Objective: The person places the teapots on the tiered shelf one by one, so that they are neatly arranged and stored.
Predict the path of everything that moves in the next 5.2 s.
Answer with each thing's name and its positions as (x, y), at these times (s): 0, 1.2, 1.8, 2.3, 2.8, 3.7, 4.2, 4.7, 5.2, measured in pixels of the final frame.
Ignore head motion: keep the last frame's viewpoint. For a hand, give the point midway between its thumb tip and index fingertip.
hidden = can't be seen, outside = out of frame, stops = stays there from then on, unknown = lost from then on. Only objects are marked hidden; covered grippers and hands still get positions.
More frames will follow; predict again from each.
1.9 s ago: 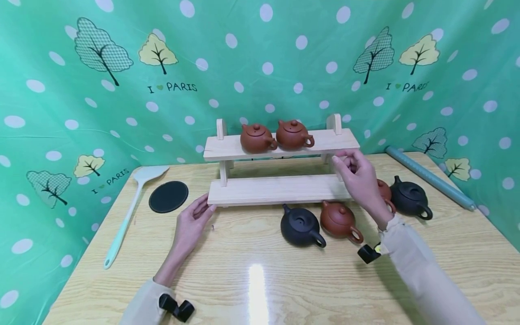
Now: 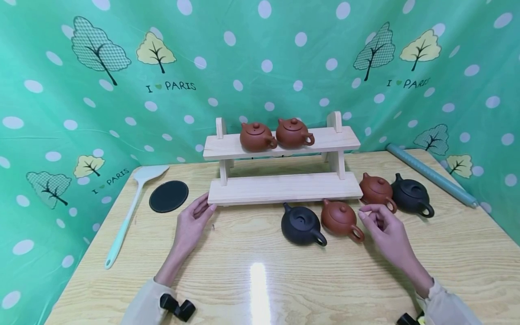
reddish-brown clay teapot: (339, 218) (339, 218) (339, 218) (339, 218) (339, 218) (341, 216) (342, 210) (341, 204) (341, 196)
right hand: (360, 214) (359, 235) (356, 237) (356, 237) (355, 237) (360, 234) (363, 229) (361, 222) (362, 213)

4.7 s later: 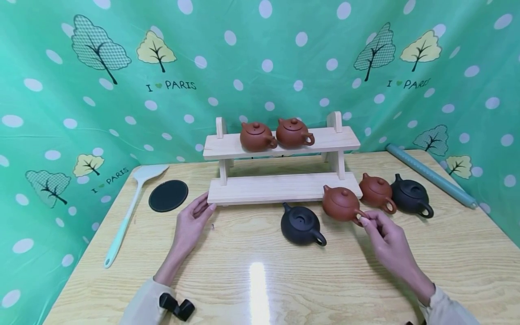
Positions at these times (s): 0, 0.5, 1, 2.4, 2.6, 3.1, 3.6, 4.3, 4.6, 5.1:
reddish-brown clay teapot: (340, 204) (341, 196) (341, 186) (341, 168) (341, 165) (341, 157) (340, 151) (337, 143) (336, 140) (333, 137)
right hand: (361, 223) (361, 213) (361, 204) (360, 181) (361, 179) (362, 171) (361, 163) (359, 154) (356, 152) (353, 146)

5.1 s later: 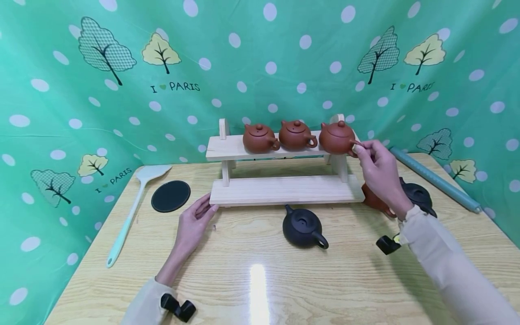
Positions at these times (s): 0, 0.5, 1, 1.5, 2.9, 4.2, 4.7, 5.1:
right hand: (357, 148) (352, 145) (348, 142) (347, 142) (348, 188) (331, 226) (329, 233) (324, 240)

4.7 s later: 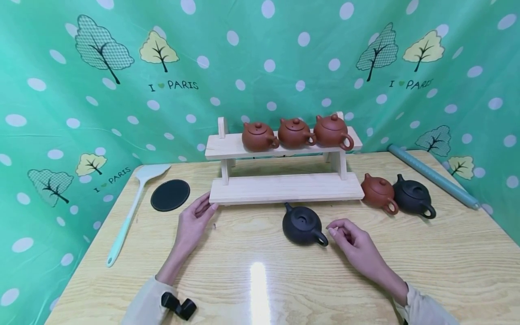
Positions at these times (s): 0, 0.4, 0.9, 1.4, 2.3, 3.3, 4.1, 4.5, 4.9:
black clay teapot: (302, 226) (302, 226) (302, 225) (302, 226) (300, 226) (299, 222) (291, 216) (287, 209) (282, 205)
right hand: (328, 231) (324, 238) (320, 242) (319, 243) (321, 239) (321, 234) (315, 227) (311, 221) (305, 215)

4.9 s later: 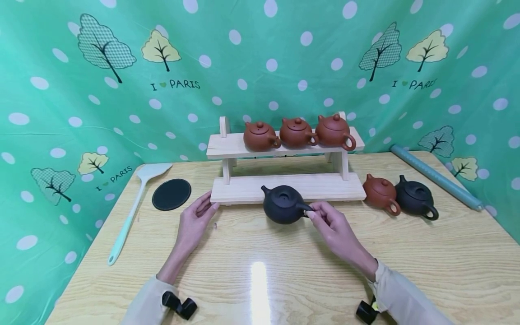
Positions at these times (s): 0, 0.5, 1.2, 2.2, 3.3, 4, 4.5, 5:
black clay teapot: (284, 205) (277, 199) (271, 192) (263, 187) stops
right hand: (306, 215) (298, 207) (290, 200) (278, 196) (274, 194) (282, 192) (303, 196) (330, 202)

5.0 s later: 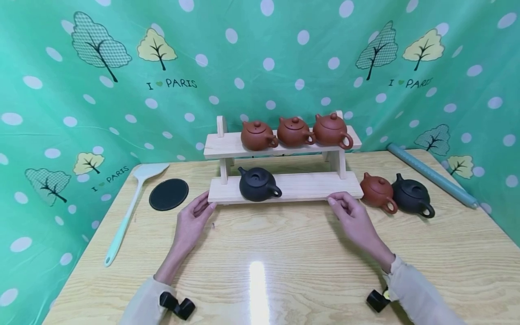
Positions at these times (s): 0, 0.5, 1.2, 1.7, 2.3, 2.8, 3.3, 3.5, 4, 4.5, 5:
right hand: (327, 201) (355, 201) (388, 203) (397, 203) (394, 204) (393, 205) (394, 205) (394, 206) (399, 205) (398, 205) (388, 204)

